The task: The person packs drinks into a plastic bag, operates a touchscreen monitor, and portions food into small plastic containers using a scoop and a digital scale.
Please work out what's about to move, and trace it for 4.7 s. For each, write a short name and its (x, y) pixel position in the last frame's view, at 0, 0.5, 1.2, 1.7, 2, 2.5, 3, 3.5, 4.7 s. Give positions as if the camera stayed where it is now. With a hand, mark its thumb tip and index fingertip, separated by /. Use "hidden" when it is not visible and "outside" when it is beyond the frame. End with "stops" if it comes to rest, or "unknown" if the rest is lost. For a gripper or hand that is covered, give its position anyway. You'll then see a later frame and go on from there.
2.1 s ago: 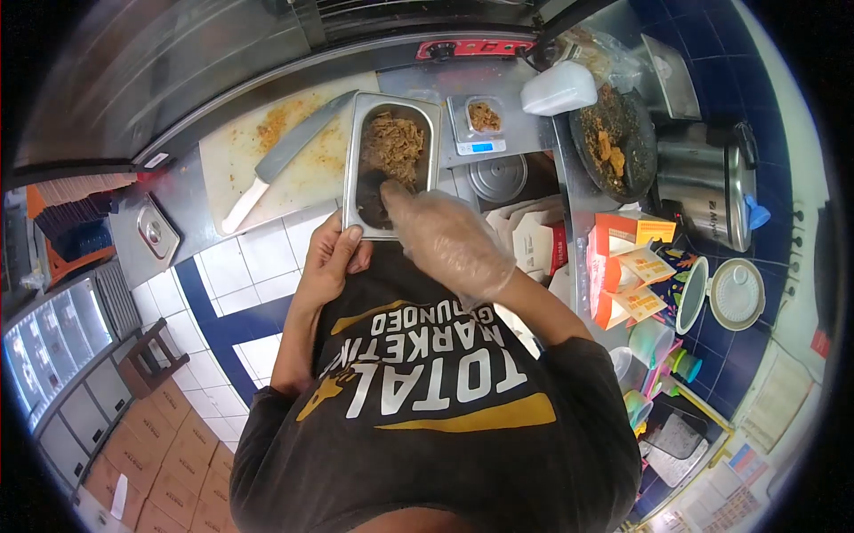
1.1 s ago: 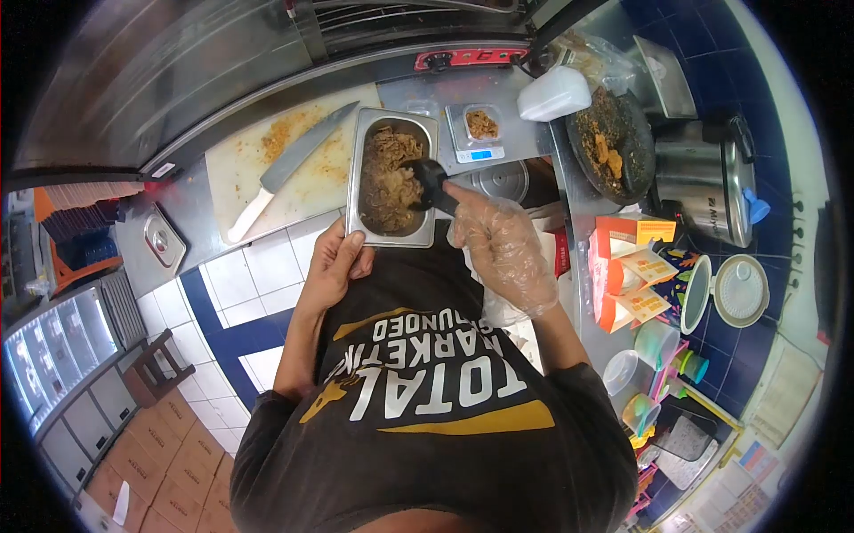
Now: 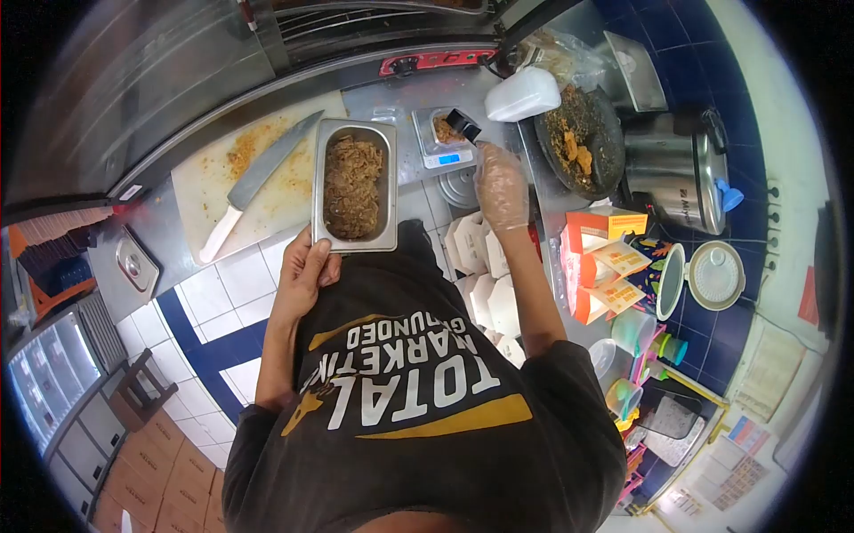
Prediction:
steel pan of shredded meat: (355, 185) (347, 184) (330, 179) (304, 184) (292, 187) (288, 184) (309, 183) (339, 202) (357, 205)
black measuring scoop: (463, 125) (460, 119) (330, 209) (294, 218) (294, 218) (294, 218) (297, 219) (328, 196) (354, 238)
small clear plastic container: (446, 128) (446, 128) (446, 128) (446, 106) (439, 85) stops
small clear plastic container: (386, 116) (386, 116) (386, 116) (386, 116) (386, 116) (412, 128) (439, 125) stops
left hand: (325, 239)/(340, 226) (318, 238)/(332, 226) (306, 237)/(320, 221) (285, 243)/(298, 230) (276, 246)/(288, 232) (271, 245)/(283, 232) (288, 247)/(298, 229) (316, 260)/(328, 247) (329, 259)/(343, 255)
right hand: (487, 165)/(484, 143) (486, 163)/(478, 136) (378, 199)/(389, 171) (437, 113)/(464, 89) (428, 90)/(459, 69) (394, 136)/(420, 98) (343, 254)/(326, 212) (375, 241)/(367, 229) (387, 224)/(386, 225)

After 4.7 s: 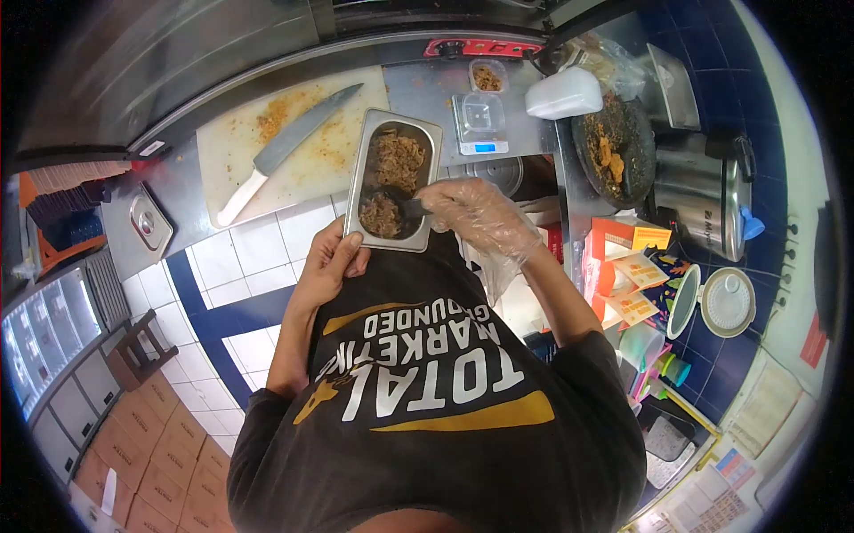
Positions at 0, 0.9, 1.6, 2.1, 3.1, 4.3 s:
steel pan of shredded meat: (394, 180) (411, 159) (414, 150) (420, 131) (388, 135) (389, 140)
black measuring scoop: (388, 213) (429, 177) (441, 161) (507, 116) stops
left hand: (359, 232)/(373, 230) (373, 204)/(385, 205) (378, 195)/(391, 191) (380, 176)/(393, 173) (350, 184)/(363, 179) (349, 187)/(362, 184)
right hand: (424, 203)/(421, 204) (476, 190)/(468, 189) (487, 175)/(478, 177) (546, 144)/(536, 151) (533, 136)/(533, 128) (526, 144)/(527, 136)

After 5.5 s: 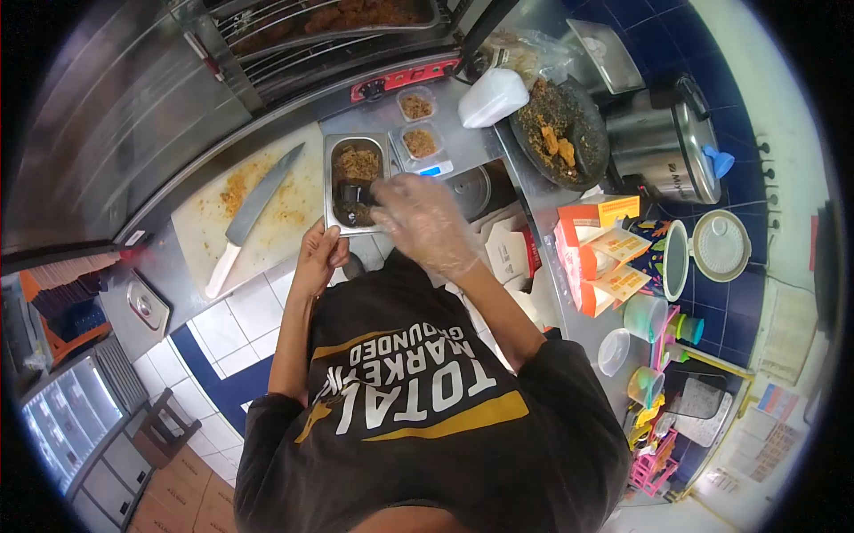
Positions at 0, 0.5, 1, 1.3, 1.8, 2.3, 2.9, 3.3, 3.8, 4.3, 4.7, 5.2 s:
steel pan of shredded meat: (358, 181) (370, 163) (362, 150) (359, 149) (354, 142) stops
black measuring scoop: (354, 200) (359, 163) stops
small clear plastic container: (420, 141) (433, 139) (475, 148) stops
small clear plastic container: hidden hidden hidden hidden hidden hidden hidden (527, 102) (551, 205) (584, 330) (589, 381) hidden
left hand: (336, 226)/(347, 221) (349, 203)/(360, 198) (348, 191)/(357, 187) (343, 190)/(353, 185) (337, 182)/(346, 184) (402, 191)/(403, 204) (496, 104)/(484, 62) (549, 107)/(527, 42) (621, 225)/(642, 173) (629, 371)/(658, 350) (622, 398)/(646, 379) (576, 180)/(572, 153)
right hand: (389, 208)/(393, 186) (428, 149)/(455, 125) (467, 155)/(495, 133) (478, 142)/(514, 123) (483, 92)/(520, 63) (499, 78)/(527, 60) (501, 77)/(525, 57) (547, 74)/(555, 60) (634, 204)/(625, 181) (642, 361)/(647, 348) (624, 387)/(627, 390) (669, 341)/(677, 346)

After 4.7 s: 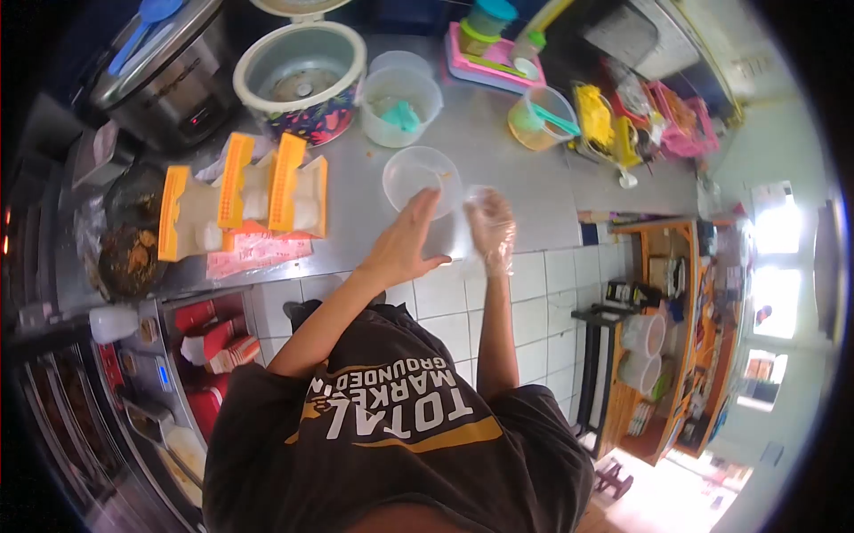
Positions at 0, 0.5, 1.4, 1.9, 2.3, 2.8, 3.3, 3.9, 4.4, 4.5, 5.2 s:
stack of clear plastic containers: (113, 322) (113, 322) (108, 322) (109, 324) (105, 324) (105, 326) (105, 326) (105, 320) (104, 331) (112, 319) (54, 293)
small clear plastic container: (480, 207) hidden hidden hidden hidden hidden hidden (493, 183) stops
left hand: (445, 255)/(433, 195) (121, 331)/(104, 336) (103, 339)/(87, 341) (105, 337)/(88, 340) (104, 338)/(87, 342) (147, 344)/(124, 348) (120, 335)/(104, 343) (123, 316)/(114, 312) (127, 329)/(117, 324) (137, 322)/(130, 316) (107, 304)/(88, 279)
right hand: (467, 206)/(486, 192) (329, 164)/(356, 136) (91, 355)/(77, 332) (92, 354)/(82, 328) (87, 348)/(78, 326) (132, 219)/(138, 195) (136, 203)/(142, 175) (425, 173)/(460, 169) (484, 174)/(509, 167) (476, 169)/(501, 155) (108, 309)/(87, 250)

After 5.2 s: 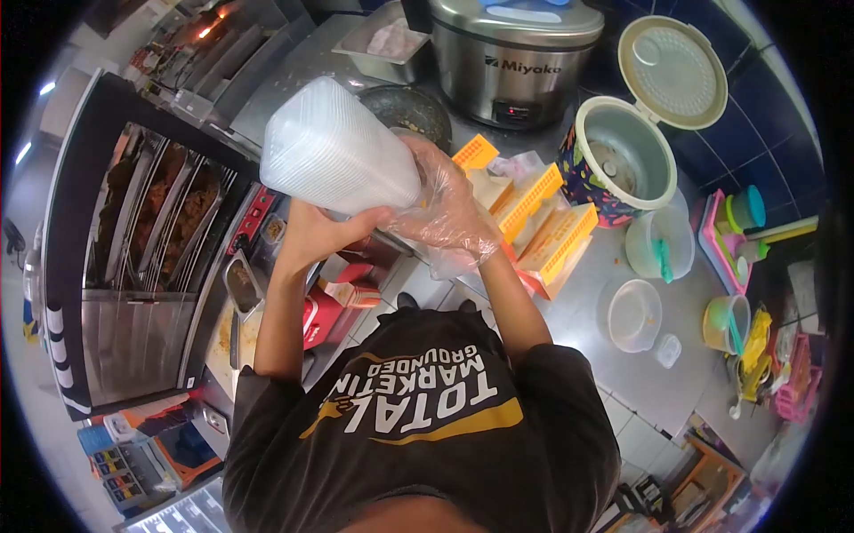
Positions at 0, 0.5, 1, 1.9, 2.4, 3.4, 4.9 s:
stack of clear plastic containers: (339, 151) (313, 134) (536, 144) hidden (779, 315) (674, 383) hidden
small clear plastic container: hidden hidden hidden hidden (716, 374) (337, 285) hidden
left hand: (382, 217)/(369, 169) (368, 204)/(350, 150) (501, 228)/(500, 152) (770, 370)/(785, 340) (733, 313)/(739, 294) (401, 380)/(396, 371) (241, 318)/(250, 314)
right hand: (378, 222)/(392, 143) (365, 212)/(370, 128) (483, 237)/(563, 145) (759, 346)/(787, 361) (726, 371)/(746, 376) (326, 325)/(326, 281) (238, 294)/(241, 291)

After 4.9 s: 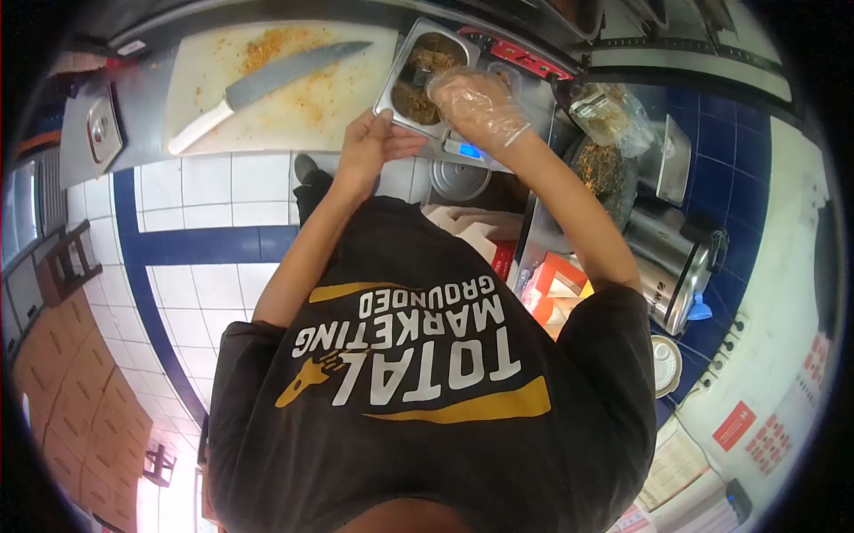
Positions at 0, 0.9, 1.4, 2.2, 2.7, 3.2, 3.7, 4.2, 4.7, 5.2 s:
steel pan of shredded meat: (424, 77) (436, 86) (445, 88) (443, 84) (442, 85) (442, 85) (441, 87) (435, 83) (435, 82) (426, 75)
black measuring scoop: (423, 80) (424, 104) (439, 83) (506, 127) (509, 119) (548, 114) (452, 76) (414, 101) stops
small clear plastic container: hidden (478, 122) (478, 122) (478, 122) (478, 122) (478, 122) (478, 122) (478, 122) (481, 119) (526, 239)
right hand: (443, 100)/(445, 99) (459, 96)/(457, 108) (479, 95)/(473, 97) (526, 158)/(524, 150) (519, 172)/(523, 152) (568, 155)/(571, 143) (502, 112)/(498, 99) (539, 95)/(536, 85) (480, 143)/(511, 117) (532, 268)/(563, 262)

